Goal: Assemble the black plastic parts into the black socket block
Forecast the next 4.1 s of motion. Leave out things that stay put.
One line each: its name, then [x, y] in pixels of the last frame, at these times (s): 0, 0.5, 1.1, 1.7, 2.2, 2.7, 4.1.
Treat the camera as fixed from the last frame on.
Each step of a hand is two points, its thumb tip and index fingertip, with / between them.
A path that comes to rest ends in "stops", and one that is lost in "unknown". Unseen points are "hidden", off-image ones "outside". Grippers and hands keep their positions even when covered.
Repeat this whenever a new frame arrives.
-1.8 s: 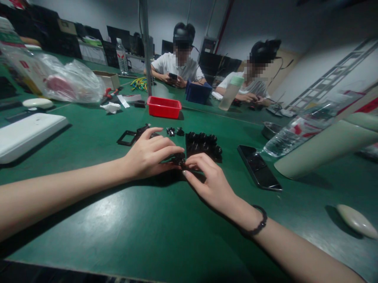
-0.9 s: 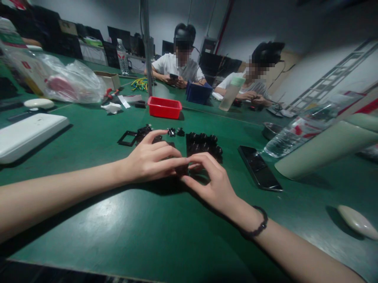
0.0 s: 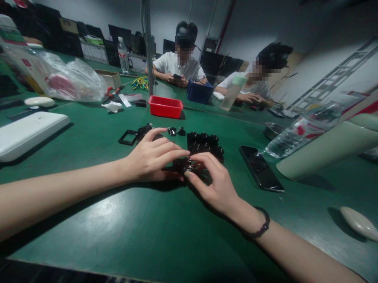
left hand: [183, 175]/[188, 155] [180, 172]/[177, 160] [182, 173]/[177, 162] stops

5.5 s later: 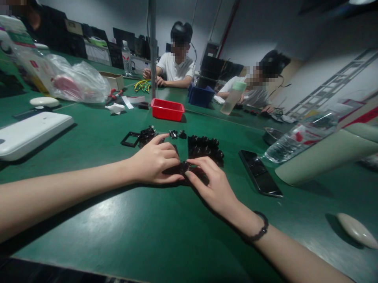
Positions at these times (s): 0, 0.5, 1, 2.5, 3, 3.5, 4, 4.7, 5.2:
black socket block with frame: [183, 168] [183, 168] [183, 169] [181, 165] [181, 162] [181, 159] [181, 159] [180, 151] [182, 147]
left hand: [182, 176]/[176, 168] [182, 175]/[177, 168] [183, 179]/[179, 160] [183, 175]/[171, 155] [181, 172]/[172, 154] [176, 164]/[174, 159] [176, 165]/[178, 167] [177, 159]/[178, 159] [176, 157]/[178, 155]
right hand: [187, 172]/[185, 164] [186, 173]/[184, 165] [189, 174]/[191, 165] [191, 175]/[184, 167] [190, 174]/[185, 158] [191, 174]/[187, 166] [190, 175]/[186, 175] stops

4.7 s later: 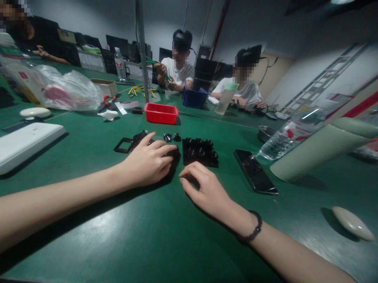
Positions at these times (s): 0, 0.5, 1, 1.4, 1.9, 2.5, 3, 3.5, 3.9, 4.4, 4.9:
black socket block with frame: [173, 154] [175, 150] [176, 147] [178, 146] stops
black socket insert with metal pins: [168, 138] [168, 138] [168, 138] [168, 138] [168, 138] [172, 135] [166, 136] [160, 139] [156, 142] [156, 146] [157, 150]
left hand: [170, 163]/[172, 162] [169, 161]/[171, 158] [170, 157]/[172, 155] [171, 155]/[174, 153] [167, 137]/[177, 133] [168, 135]/[180, 133] [164, 135]/[171, 134] [161, 132]/[163, 135] [156, 130]/[160, 136] [152, 139]/[164, 142] [154, 147]/[166, 149]
right hand: [183, 179]/[180, 180] [184, 180]/[180, 181] [183, 181]/[180, 182] [183, 181]/[180, 181] [183, 181]/[180, 182] [183, 181]/[180, 182] [183, 181]/[180, 183] [182, 181]/[180, 182] [182, 181]/[179, 182] [181, 182]/[177, 180] [174, 189]/[167, 178]

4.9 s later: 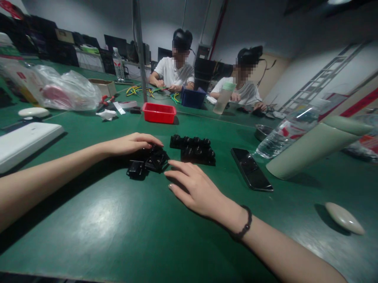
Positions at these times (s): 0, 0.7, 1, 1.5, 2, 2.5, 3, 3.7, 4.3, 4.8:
black socket insert with metal pins: [155, 149] [152, 149] [150, 149] [149, 151] [151, 150] [153, 149] [157, 148] [160, 149] [162, 151] [163, 152]
left hand: [152, 146]/[163, 147] [153, 154]/[157, 149] [148, 158]/[154, 147] [147, 158]/[152, 149] [148, 156]/[152, 146] [149, 154]/[156, 142] [155, 154]/[160, 142] [158, 155]/[163, 142] [159, 157]/[166, 144] [161, 157]/[166, 144]

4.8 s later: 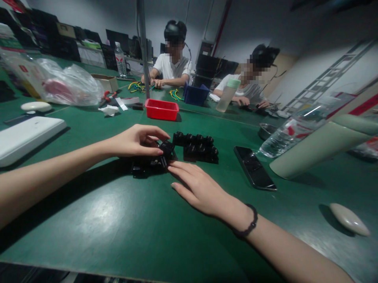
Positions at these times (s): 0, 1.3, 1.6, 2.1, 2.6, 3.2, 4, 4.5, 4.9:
black square plastic frame: [167, 160] [169, 159] [170, 158] [172, 156] stops

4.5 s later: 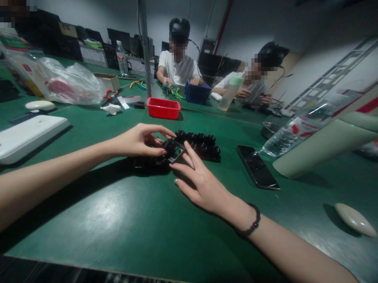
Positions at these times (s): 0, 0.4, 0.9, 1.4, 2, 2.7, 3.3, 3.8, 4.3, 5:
black socket insert with metal pins: [169, 147] [170, 147] [172, 148] [172, 148] [172, 148] [171, 149] [171, 150] [174, 153] [178, 155] [177, 159]
black square plastic frame: [176, 153] [175, 153] [175, 153] [175, 153] [175, 153] [175, 154] [174, 155] [178, 160] [182, 161] [183, 163]
left hand: [167, 153]/[175, 138] [167, 154]/[176, 138] [167, 153]/[177, 138] [168, 154]/[178, 140] [167, 153]/[179, 139] [165, 151]/[181, 140] [166, 152]/[181, 141] [168, 154]/[183, 146] [172, 160]/[184, 147] [173, 165]/[179, 149]
right hand: [178, 181]/[170, 167] [178, 182]/[168, 166] [179, 181]/[168, 166] [178, 181]/[167, 165] [179, 180]/[168, 165] [179, 180]/[168, 165] [179, 179]/[169, 164] [185, 172]/[176, 164] [186, 171]/[182, 166] [183, 173]/[182, 168]

